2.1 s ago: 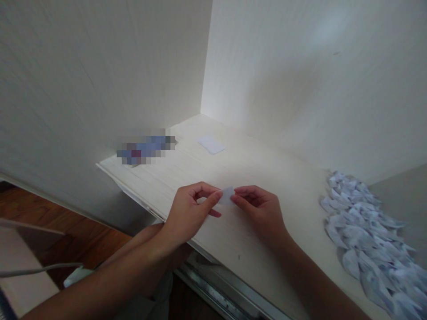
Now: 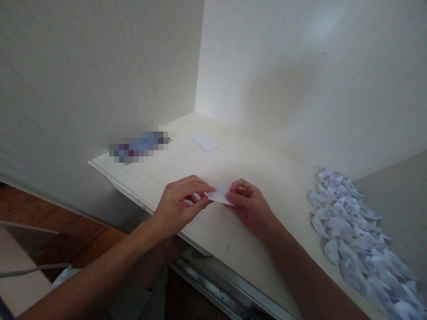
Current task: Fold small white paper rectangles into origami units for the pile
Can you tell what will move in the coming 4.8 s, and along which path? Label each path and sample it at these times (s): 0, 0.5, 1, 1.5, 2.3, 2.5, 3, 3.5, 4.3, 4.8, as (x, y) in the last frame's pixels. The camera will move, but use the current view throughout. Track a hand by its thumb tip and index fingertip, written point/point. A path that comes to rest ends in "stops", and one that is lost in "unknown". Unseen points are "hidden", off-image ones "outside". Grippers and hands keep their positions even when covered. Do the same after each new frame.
small folded white paper: (221, 194) (220, 187) (216, 186) (217, 187) (218, 187) (219, 186) (220, 186) (221, 185) (221, 189) (220, 189)
left hand: (214, 198)/(219, 192) (212, 192)/(213, 191) (212, 192)/(212, 192) (214, 191)/(212, 192) (214, 189)/(208, 188) (213, 187)/(207, 184) (215, 188)/(209, 180) (220, 183)/(211, 181) (219, 189)/(215, 185) (217, 188)/(215, 192)
right hand: (225, 194)/(232, 192) (232, 191)/(232, 187) (220, 192)/(222, 193) (222, 191)/(220, 194) (222, 189)/(227, 191) (220, 191)/(228, 186) (223, 189)/(231, 187) (222, 190)/(230, 189) stops

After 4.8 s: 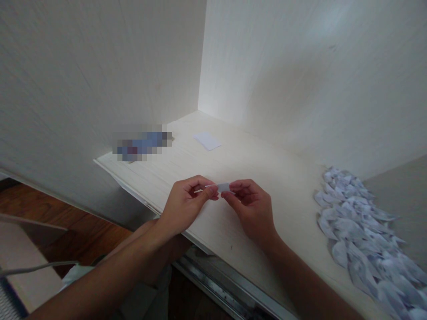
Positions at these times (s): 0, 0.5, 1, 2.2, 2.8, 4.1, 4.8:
left hand: (220, 186)/(218, 191) (222, 183)/(222, 190) (222, 184)/(223, 189) (224, 186)/(220, 181) (223, 185)/(219, 182) (227, 192)/(216, 180) (220, 179)/(217, 189)
right hand: (222, 192)/(230, 188) (231, 187)/(237, 187) (230, 185)/(234, 180) (234, 182)/(234, 186) (231, 186)/(234, 183) (221, 193)/(224, 188) (227, 190)/(232, 186)

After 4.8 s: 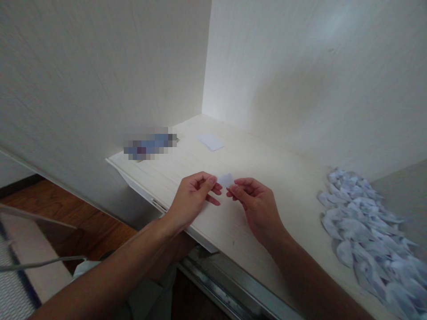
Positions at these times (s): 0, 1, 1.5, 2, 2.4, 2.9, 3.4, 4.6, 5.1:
small folded white paper: (225, 180) (227, 179) (233, 177) (240, 177) (237, 175) stops
left hand: (223, 175)/(220, 186) (227, 181)/(223, 177) (232, 183)/(227, 176) (243, 183)/(234, 177) (240, 181)/(231, 175) (238, 181)/(230, 175) (238, 181)/(228, 175) (235, 181)/(226, 172) (235, 180)/(228, 176)
right hand: (229, 186)/(234, 183) (229, 183)/(232, 176) (234, 183)/(238, 174) (241, 183)/(246, 173) (239, 182)/(242, 170) (237, 181)/(241, 170) (236, 181)/(238, 173) stops

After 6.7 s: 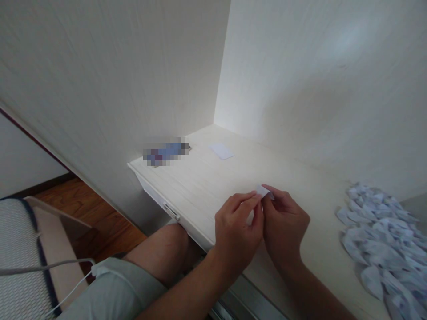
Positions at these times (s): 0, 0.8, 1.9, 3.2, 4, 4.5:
small folded white paper: (262, 193) (248, 194) (238, 190) (236, 199) (235, 195) (235, 192)
left hand: (257, 203)/(268, 196) (252, 197)/(241, 194) (241, 187)/(236, 186) (240, 189)/(238, 185) (240, 195)/(230, 205) (241, 194)/(229, 208)
right hand: (262, 192)/(261, 185) (245, 191)/(245, 191) (239, 193)/(242, 188) (239, 191)/(241, 202) (236, 195)/(239, 206) (235, 194)/(237, 208)

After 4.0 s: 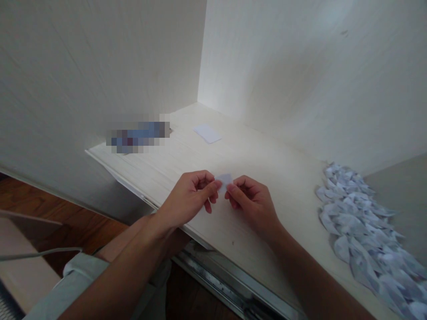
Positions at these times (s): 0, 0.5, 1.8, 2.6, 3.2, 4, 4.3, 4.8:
small folded white paper: (224, 182) (224, 179) (222, 191) (229, 177) (229, 181) (223, 186) stops
left hand: (230, 183)/(219, 194) (231, 181)/(218, 197) (225, 178)/(212, 198) (229, 182)/(222, 191) (227, 182)/(222, 190) (224, 189)/(223, 191) (225, 189)/(227, 172) (226, 194)/(228, 186)
right hand: (225, 182)/(229, 194) (225, 182)/(227, 196) (219, 195)/(225, 208) (230, 179)/(230, 191) (231, 181)/(233, 180) (221, 190)/(221, 193) (224, 186)/(227, 188) (224, 188)/(224, 183)

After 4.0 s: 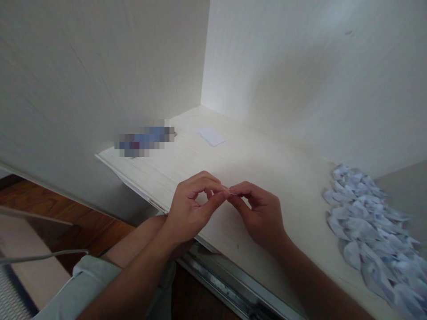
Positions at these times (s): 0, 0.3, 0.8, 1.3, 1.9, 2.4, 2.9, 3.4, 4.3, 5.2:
left hand: (228, 193)/(228, 196) (230, 193)/(231, 176) (231, 198)/(232, 190) (228, 201)/(229, 190) (226, 202)/(226, 194) (225, 197)/(224, 188) (227, 194)/(226, 194) (231, 192)/(220, 187) (233, 193)/(222, 185) (232, 200)/(219, 186)
right hand: (225, 194)/(225, 197) (228, 190)/(232, 192) (229, 192)/(229, 187) (225, 205)/(228, 188) (225, 203)/(224, 191) (231, 191)/(229, 193) (229, 194)/(230, 197) (227, 192)/(231, 190) (226, 192)/(230, 190) (222, 193)/(226, 191)

